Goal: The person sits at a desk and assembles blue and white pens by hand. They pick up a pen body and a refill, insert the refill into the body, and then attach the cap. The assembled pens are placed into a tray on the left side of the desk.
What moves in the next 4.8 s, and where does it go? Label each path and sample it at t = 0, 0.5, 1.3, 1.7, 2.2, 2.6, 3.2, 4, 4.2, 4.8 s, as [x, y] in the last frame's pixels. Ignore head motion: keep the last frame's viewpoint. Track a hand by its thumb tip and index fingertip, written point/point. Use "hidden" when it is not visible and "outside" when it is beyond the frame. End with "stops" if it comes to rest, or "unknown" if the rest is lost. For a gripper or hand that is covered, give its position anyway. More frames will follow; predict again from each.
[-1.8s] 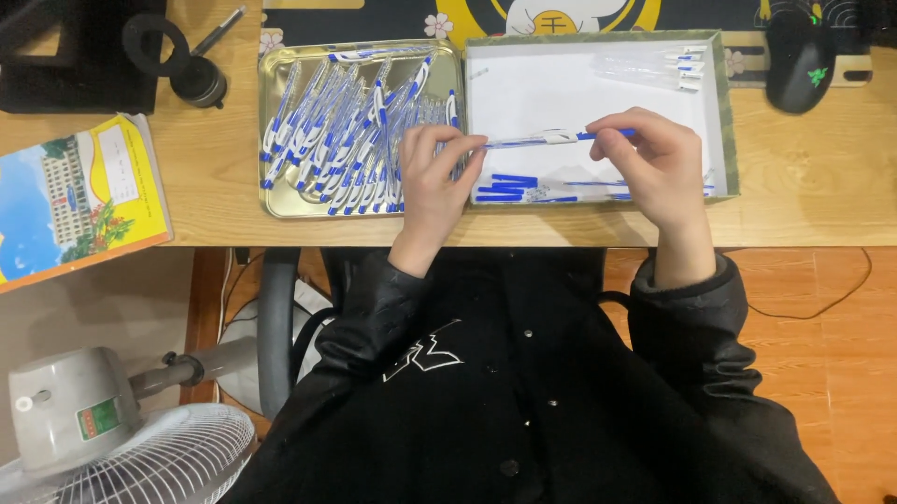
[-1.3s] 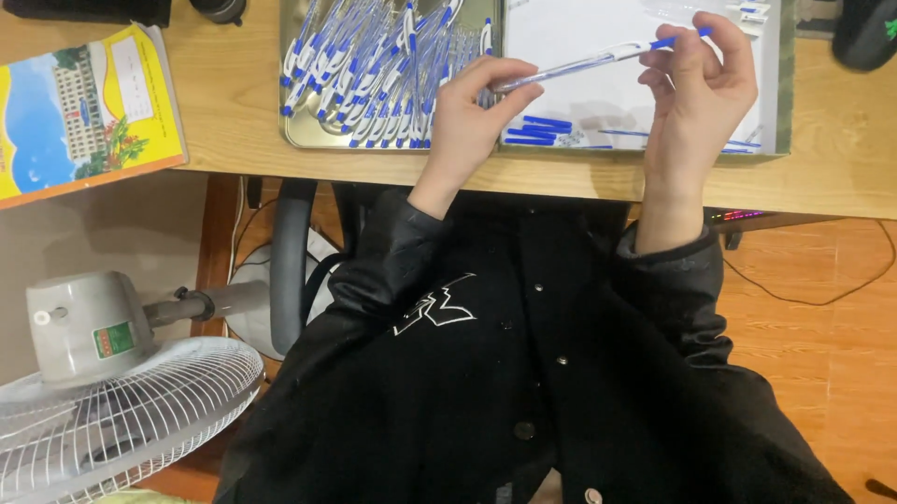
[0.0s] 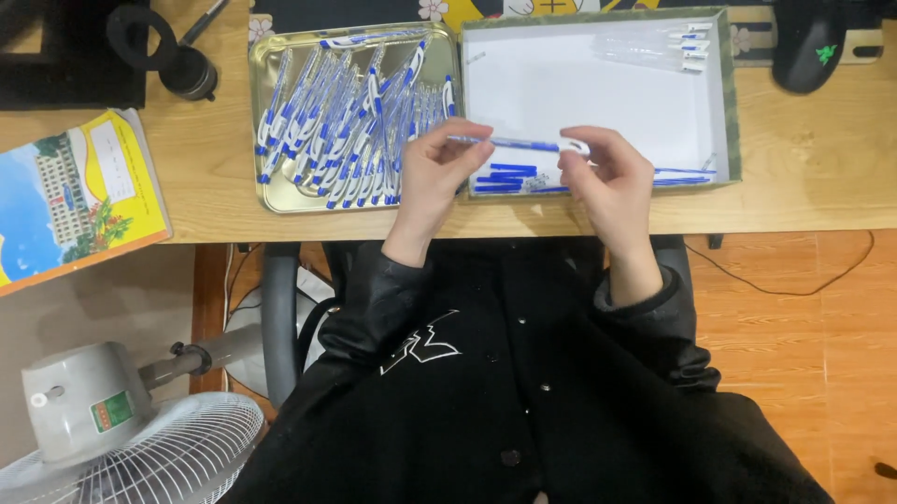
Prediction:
blue and white pen: [520, 143] [523, 119] [532, 83] [523, 32] [530, 104] [514, 134] [525, 183] [497, 189] [482, 165] [489, 160]
left hand: [497, 146]/[494, 128] [494, 159]/[494, 139] [484, 164]/[481, 145] [469, 116]/[475, 81] [483, 125]/[494, 118] [475, 153]/[480, 141] [493, 172]/[502, 166] [508, 192]/[515, 171] [491, 169]/[499, 146] [487, 161]/[503, 153]
right hand: [564, 151]/[566, 125] [538, 148]/[530, 126] [561, 123]/[552, 104] [539, 106]/[540, 77] [584, 128]/[588, 99] [567, 158]/[579, 104] [527, 194]/[531, 180] [529, 189]/[533, 160] [558, 167]/[549, 148] [589, 161]/[567, 127]

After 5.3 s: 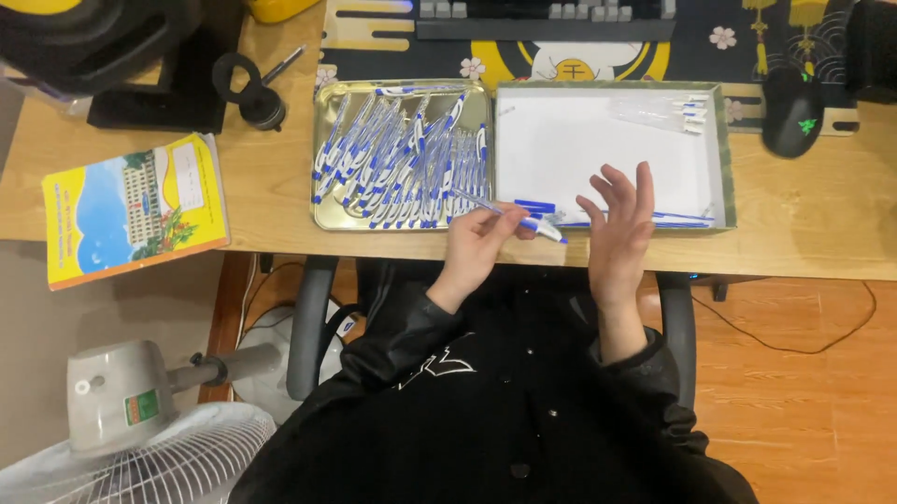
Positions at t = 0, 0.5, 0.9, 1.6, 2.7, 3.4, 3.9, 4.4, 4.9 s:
blue and white pen: [507, 214] [515, 213] [454, 190] [402, 115] stops
clear pen body with white grip: hidden hidden hidden hidden [548, 155] [496, 169] [473, 161] [490, 161] [507, 171]
small metal spring: [507, 109] [507, 109] [507, 109] [507, 109] [507, 109] [507, 109] [507, 109] [514, 118] [522, 129]
left hand: [524, 214]/[531, 211] [523, 212]/[531, 208] [466, 189]/[473, 189] [373, 171]/[396, 122] [517, 196]/[515, 174] [487, 172]/[486, 161] [478, 168]/[477, 161] [494, 180]/[495, 172] [504, 186]/[503, 173]
right hand: [657, 227]/[645, 166] [688, 233]/[682, 172] [668, 219]/[661, 189] [666, 181]/[643, 178] [534, 169]/[537, 152] [532, 188]/[532, 173] [521, 143]/[515, 125] [513, 136]/[499, 115] [521, 134]/[522, 129]

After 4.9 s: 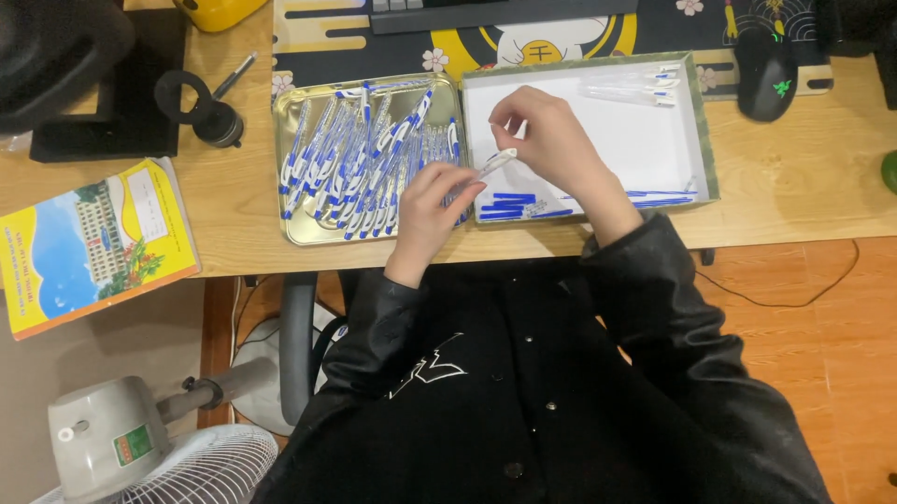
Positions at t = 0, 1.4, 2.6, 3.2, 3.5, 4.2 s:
small metal spring: [495, 125] [536, 169] hidden hidden hidden hidden
blue ink refill: hidden hidden hidden [678, 133] [658, 138] [610, 126]
right hand: [494, 131]/[495, 126] [541, 169]/[543, 164] [646, 193]/[652, 197] [679, 123]/[669, 121] [648, 125]/[647, 114] [586, 136]/[591, 124]

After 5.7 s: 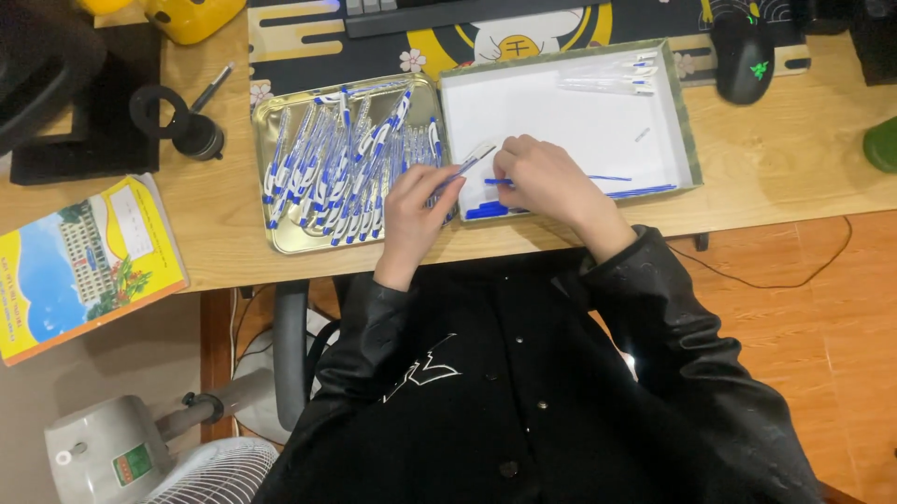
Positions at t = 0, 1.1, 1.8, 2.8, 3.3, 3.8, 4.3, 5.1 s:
clear pen body with white grip: [461, 168] [465, 171] [466, 173] [475, 193] [492, 208] [459, 194] [461, 197] [466, 204]
blue pen cap: [500, 182] [542, 145] [533, 149] [539, 184] [539, 203] [505, 178] [507, 183] hidden
left hand: [462, 182]/[460, 168] [460, 183]/[460, 170] [461, 184]/[459, 171] [468, 200]/[464, 186] [469, 220]/[494, 185] [438, 207]/[452, 169] [438, 212]/[457, 177] [449, 211]/[469, 182]
right hand: [502, 189]/[504, 179] [524, 146]/[519, 137] [527, 148]/[518, 145] [592, 154]/[593, 84] [563, 198]/[567, 108] [558, 191]/[537, 160] [526, 218]/[514, 181] [529, 219]/[511, 186]

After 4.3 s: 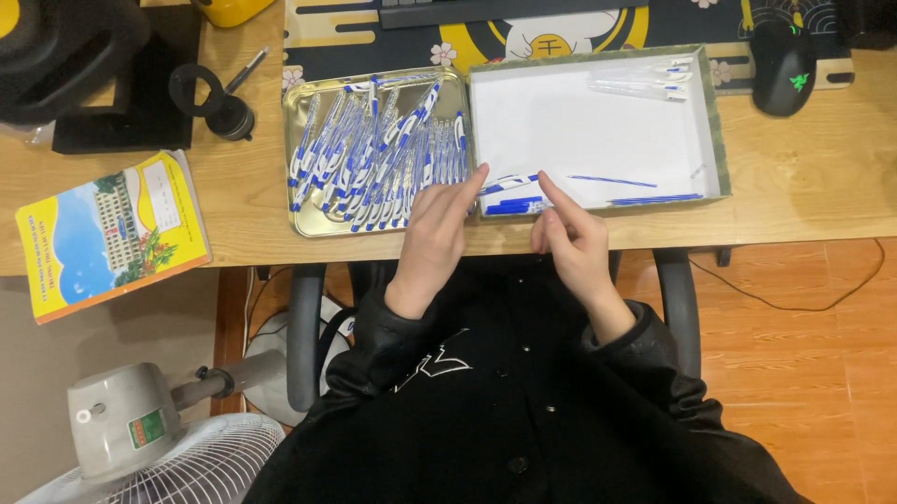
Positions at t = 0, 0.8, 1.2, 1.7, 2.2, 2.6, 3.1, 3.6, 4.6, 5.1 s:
clear pen body with white grip: [485, 189] [489, 196] [492, 192] [489, 196] [439, 171] [455, 175] [388, 163] [349, 142] stops
clear pen body with white grip: hidden hidden hidden hidden hidden hidden hidden hidden [519, 161] [459, 147]
left hand: [461, 203]/[483, 169] [471, 202]/[495, 174] [468, 205]/[495, 182] [476, 209]/[493, 175] [448, 183]/[448, 162] [468, 192]/[454, 174] [414, 171]/[405, 157] [421, 160]/[421, 150] [507, 164]/[517, 134] [455, 162]/[451, 150]
right hand: [548, 215]/[539, 176] [551, 217]/[536, 182] [557, 219]/[541, 190] [562, 219]/[538, 190] [591, 201]/[588, 159] [587, 202]/[578, 166] [585, 197]/[569, 170] [627, 122]/[612, 113] [544, 169]/[525, 154] [540, 206]/[539, 196]

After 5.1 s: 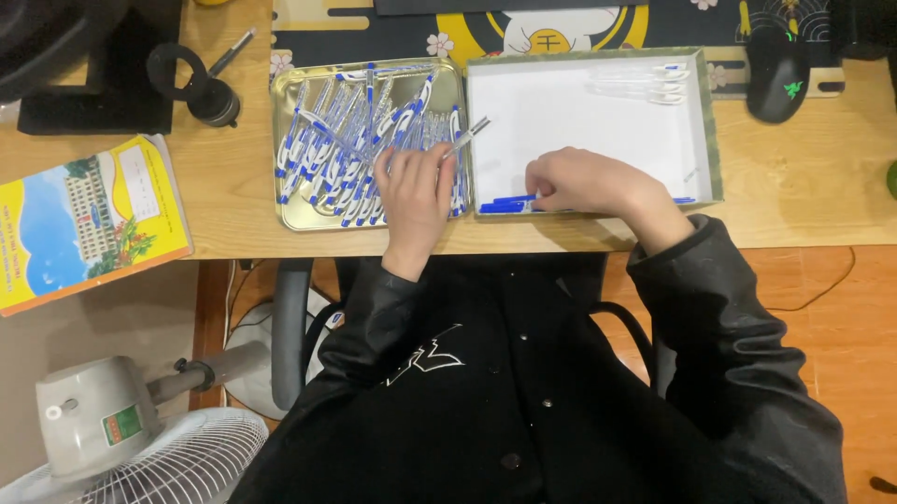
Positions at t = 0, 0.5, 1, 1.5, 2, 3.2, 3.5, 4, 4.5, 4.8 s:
clear pen body with white grip: [457, 144] [469, 151] [483, 165] [504, 176] [502, 182] [481, 176] [483, 176] [490, 177] [485, 177] [478, 173]
small metal spring: hidden [519, 162] [583, 167] [536, 174] [539, 173] hidden hidden hidden hidden hidden
blue ink refill: [610, 181] [610, 181] [610, 181] [610, 181] [610, 181] [610, 181] [610, 181] [612, 177] [610, 148] [624, 134]
left hand: [452, 159]/[448, 147] [459, 166]/[461, 149] [472, 179]/[477, 151] [486, 185]/[498, 167] [483, 190]/[498, 170] [477, 186]/[482, 166] [476, 188]/[479, 167] [481, 187]/[483, 171] [479, 188]/[484, 169] [472, 184]/[474, 165]
right hand: [536, 207]/[535, 197] [536, 176]/[522, 166] [596, 162]/[598, 155] [539, 180]/[542, 171] [545, 168]/[548, 163] [559, 161]/[547, 145] [592, 183]/[592, 173] [628, 167]/[632, 176] [606, 161]/[614, 149] [631, 135]/[612, 127]

